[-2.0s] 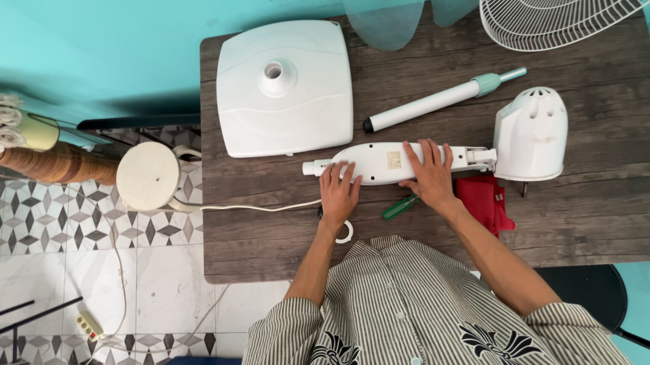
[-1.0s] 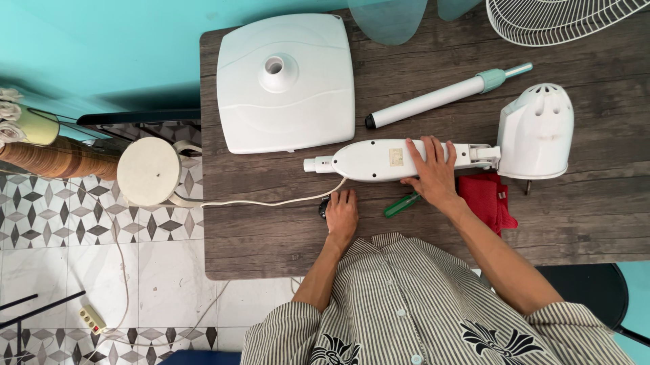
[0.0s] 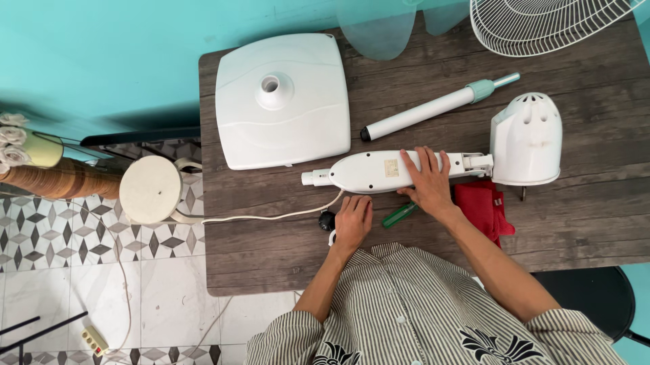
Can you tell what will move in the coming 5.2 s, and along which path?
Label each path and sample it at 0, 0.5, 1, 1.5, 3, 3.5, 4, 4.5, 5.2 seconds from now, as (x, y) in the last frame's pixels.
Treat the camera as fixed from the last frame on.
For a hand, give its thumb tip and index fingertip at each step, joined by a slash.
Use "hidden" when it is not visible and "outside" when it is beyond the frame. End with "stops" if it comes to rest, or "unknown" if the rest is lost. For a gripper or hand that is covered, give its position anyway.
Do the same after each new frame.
left hand: (370, 205)/(369, 198) (366, 165)/(367, 158) (368, 160)/(371, 154) (370, 160)/(371, 154) (385, 203)/(361, 155) (387, 200)/(365, 155) stops
right hand: (397, 192)/(404, 152) (399, 194)/(405, 153) (401, 194)/(406, 154) (401, 194)/(406, 153) (406, 193)/(411, 152) (411, 192)/(419, 151) (410, 220)/(402, 200) (417, 228)/(395, 209) (411, 228)/(393, 212)

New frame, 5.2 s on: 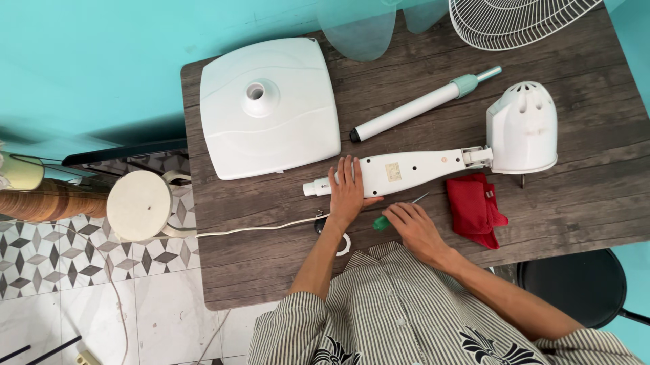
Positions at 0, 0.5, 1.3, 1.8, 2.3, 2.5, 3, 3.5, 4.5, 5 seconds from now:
green-handled screwdriver: (388, 219) (398, 164) (383, 137) (378, 139) (373, 142) (374, 143) (371, 143) stops
right hand: (405, 226)/(387, 211) (398, 177)/(396, 157) (384, 151)/(386, 121) (379, 153)/(380, 126) (375, 156)/(376, 132) (374, 156)/(378, 133) (371, 155)/(363, 127) (368, 156)/(359, 131) (370, 156)/(361, 130) (362, 155)/(354, 125)

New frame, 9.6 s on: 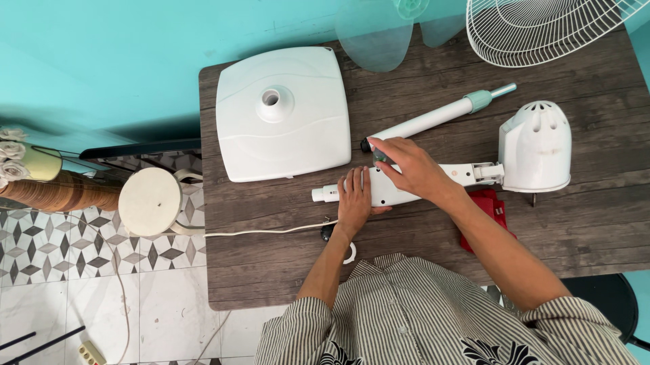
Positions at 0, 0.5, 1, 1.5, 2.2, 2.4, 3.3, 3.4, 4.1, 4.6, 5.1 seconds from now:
right hand: (378, 165)/(371, 139) (372, 167)/(368, 144) (378, 166)/(369, 141) (372, 169)/(369, 142) (371, 166)/(371, 143) (371, 167)/(368, 140) (375, 164)/(366, 135) (378, 164)/(366, 136) (378, 169)/(368, 140) (379, 172)/(370, 153) (377, 169)/(383, 150)

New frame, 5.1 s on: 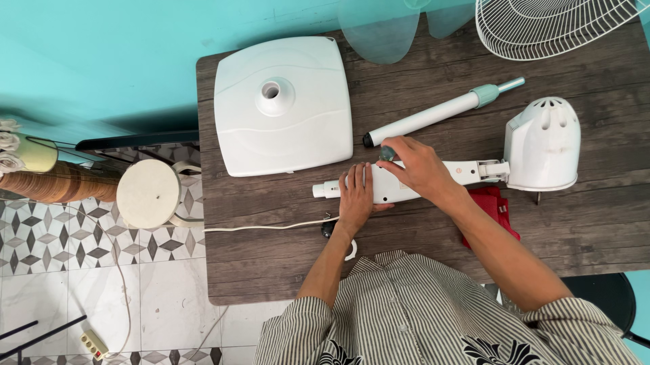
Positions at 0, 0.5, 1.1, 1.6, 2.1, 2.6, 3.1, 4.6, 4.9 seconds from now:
right hand: (379, 165)/(385, 146) (381, 166)/(369, 142) (375, 163)/(375, 140) (382, 160)/(371, 133) (375, 162)/(370, 138) (382, 159)/(371, 134) (375, 165)/(367, 141) stops

